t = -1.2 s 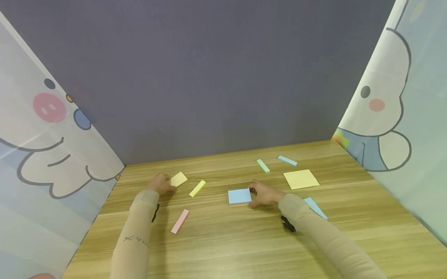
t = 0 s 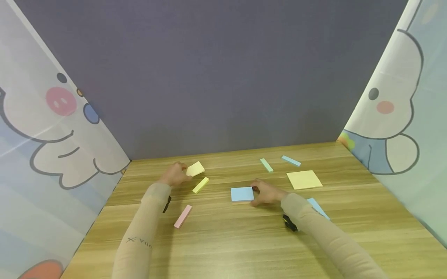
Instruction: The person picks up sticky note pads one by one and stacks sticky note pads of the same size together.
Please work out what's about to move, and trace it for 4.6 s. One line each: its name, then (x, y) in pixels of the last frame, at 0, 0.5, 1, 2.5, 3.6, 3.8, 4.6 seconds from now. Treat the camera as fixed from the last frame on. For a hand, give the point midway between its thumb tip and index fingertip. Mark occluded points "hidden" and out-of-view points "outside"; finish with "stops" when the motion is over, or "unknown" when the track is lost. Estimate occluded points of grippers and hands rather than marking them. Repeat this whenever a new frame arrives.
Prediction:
small yellow sticky note pad: (195, 169) (205, 168) (215, 170) (237, 182) (243, 191) stops
left hand: (187, 175) (198, 173) (207, 174) (231, 187) (238, 196) stops

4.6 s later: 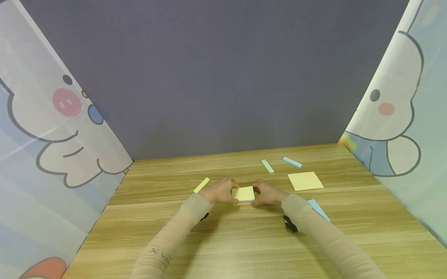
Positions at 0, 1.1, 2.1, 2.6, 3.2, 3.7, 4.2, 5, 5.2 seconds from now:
left hand: (239, 199) (239, 199) (240, 198) (240, 198) (241, 195) (254, 199) (279, 231) (294, 228) (291, 228)
right hand: (251, 202) (251, 202) (251, 202) (251, 201) (250, 196) (272, 187) (307, 201) (321, 216) (321, 217)

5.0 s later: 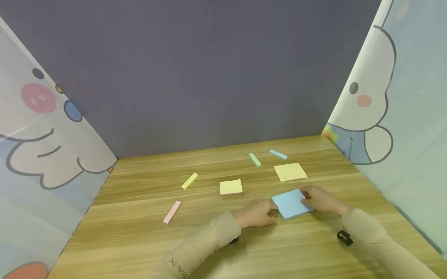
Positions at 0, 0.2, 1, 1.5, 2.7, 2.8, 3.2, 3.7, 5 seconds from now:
large blue sticky note pad: (292, 204) (291, 203) (276, 200) stops
left hand: (279, 217) (277, 217) (264, 212) (262, 212) (263, 209) stops
right hand: (304, 204) (304, 205) (292, 204) (289, 203) (289, 204) (288, 204) (288, 204) (296, 181) (296, 174)

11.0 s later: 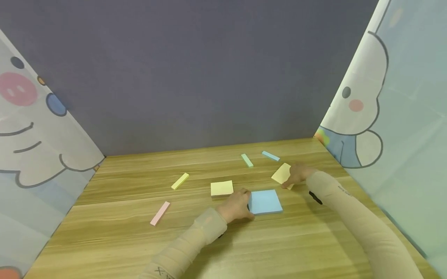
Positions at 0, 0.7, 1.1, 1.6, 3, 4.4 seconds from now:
right hand: (290, 185) (295, 177) (294, 178) (288, 178) (290, 181) (289, 182)

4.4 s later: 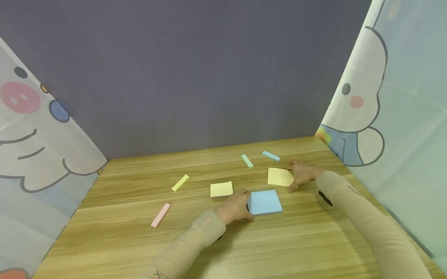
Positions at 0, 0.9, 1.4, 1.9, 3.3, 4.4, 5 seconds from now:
right hand: (289, 182) (287, 182) (291, 184) (292, 182) (288, 181) (293, 174) (296, 171)

